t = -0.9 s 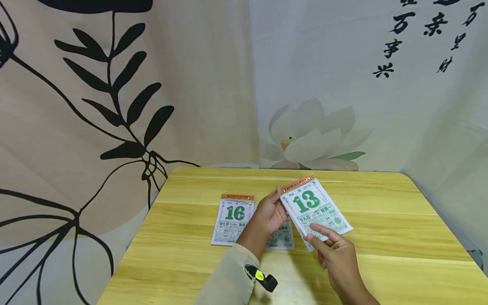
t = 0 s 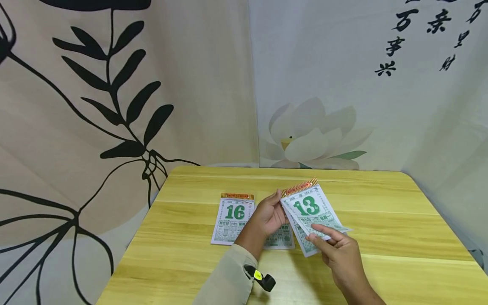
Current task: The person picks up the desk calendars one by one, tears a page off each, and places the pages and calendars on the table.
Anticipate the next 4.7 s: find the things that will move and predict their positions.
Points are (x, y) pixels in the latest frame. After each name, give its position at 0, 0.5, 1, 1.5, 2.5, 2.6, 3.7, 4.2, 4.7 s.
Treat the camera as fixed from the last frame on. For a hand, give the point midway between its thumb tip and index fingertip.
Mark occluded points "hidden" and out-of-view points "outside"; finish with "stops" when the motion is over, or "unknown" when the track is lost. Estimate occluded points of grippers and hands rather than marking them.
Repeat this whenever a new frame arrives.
tear-off calendar with green print and red-gold binding: (312, 217) (309, 219) (310, 220) (309, 221) (310, 223) (310, 225) (302, 226) (304, 229) (311, 230)
calendar page with green number 13: (315, 213) (313, 212) (313, 210) (315, 209) (324, 212) (327, 213) (353, 209) (357, 203) (357, 206)
left hand: (280, 189) (274, 193) (276, 191) (278, 191) (280, 192) (280, 193) (272, 194) (277, 196) (283, 196)
right hand: (304, 230) (309, 226) (316, 223) (324, 220) (337, 221) (341, 220) (374, 220) stops

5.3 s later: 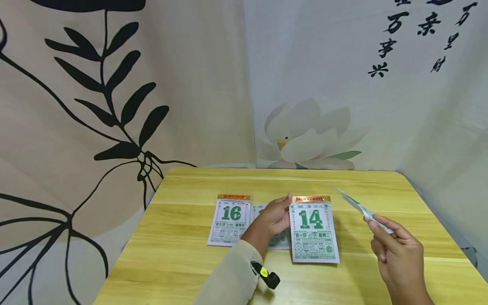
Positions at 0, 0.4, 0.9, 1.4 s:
calendar page with green number 13: (358, 208) (359, 211) (361, 218) (356, 222)
left hand: (286, 195) (289, 194) (292, 194) (296, 196)
right hand: (367, 217) (364, 219) (360, 222) (352, 230)

